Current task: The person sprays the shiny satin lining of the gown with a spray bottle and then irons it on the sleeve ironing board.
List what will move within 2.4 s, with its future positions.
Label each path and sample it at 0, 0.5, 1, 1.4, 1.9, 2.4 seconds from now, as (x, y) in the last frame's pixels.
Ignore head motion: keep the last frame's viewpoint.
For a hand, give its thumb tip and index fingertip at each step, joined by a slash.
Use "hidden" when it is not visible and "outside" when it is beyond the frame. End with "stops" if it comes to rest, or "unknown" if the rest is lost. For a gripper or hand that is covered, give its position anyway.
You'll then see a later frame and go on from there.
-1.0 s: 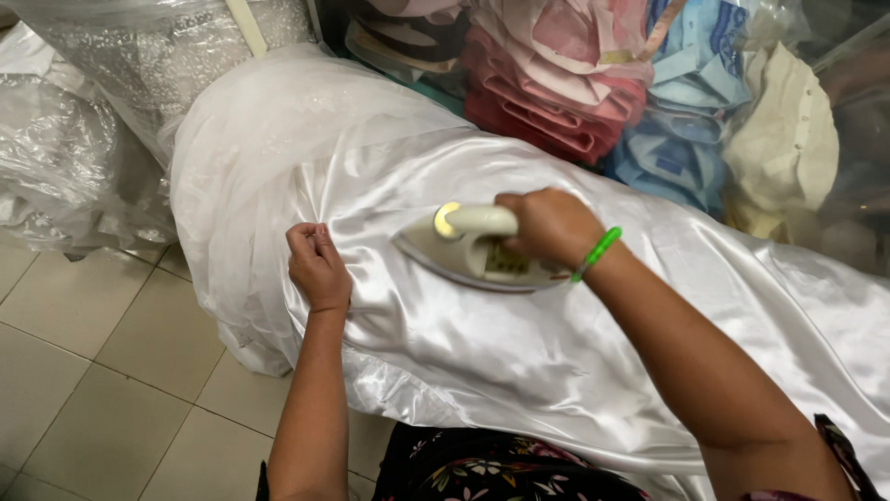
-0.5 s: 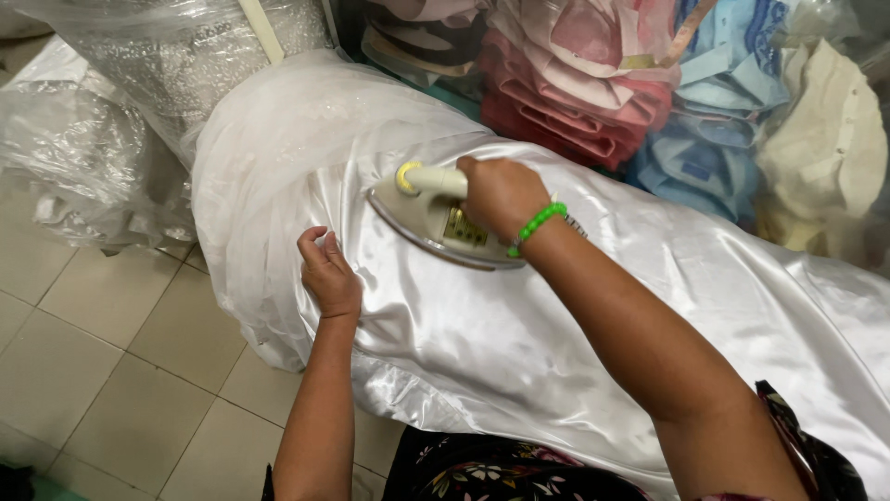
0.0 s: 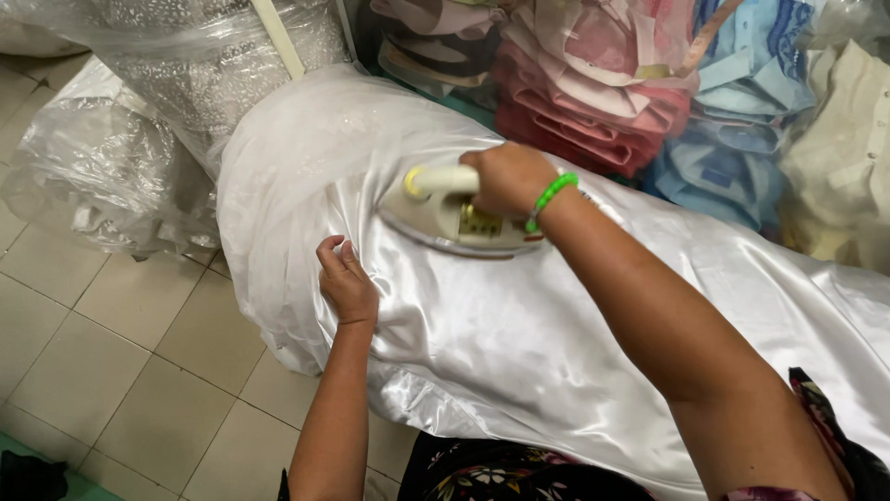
cream electric iron: (462, 212) (439, 181) (451, 160) (519, 164) (470, 269) (468, 232)
left hand: (346, 252)/(342, 248) (349, 251)/(341, 244) (353, 250)/(344, 244) (351, 248)/(344, 244) (402, 268)/(405, 262) (470, 187)/(439, 193)
right hand: (475, 210)/(467, 185) (455, 167)/(449, 149) (467, 136)/(461, 132) (551, 148)/(546, 134) (469, 276)/(474, 228) (637, 380)/(617, 354)

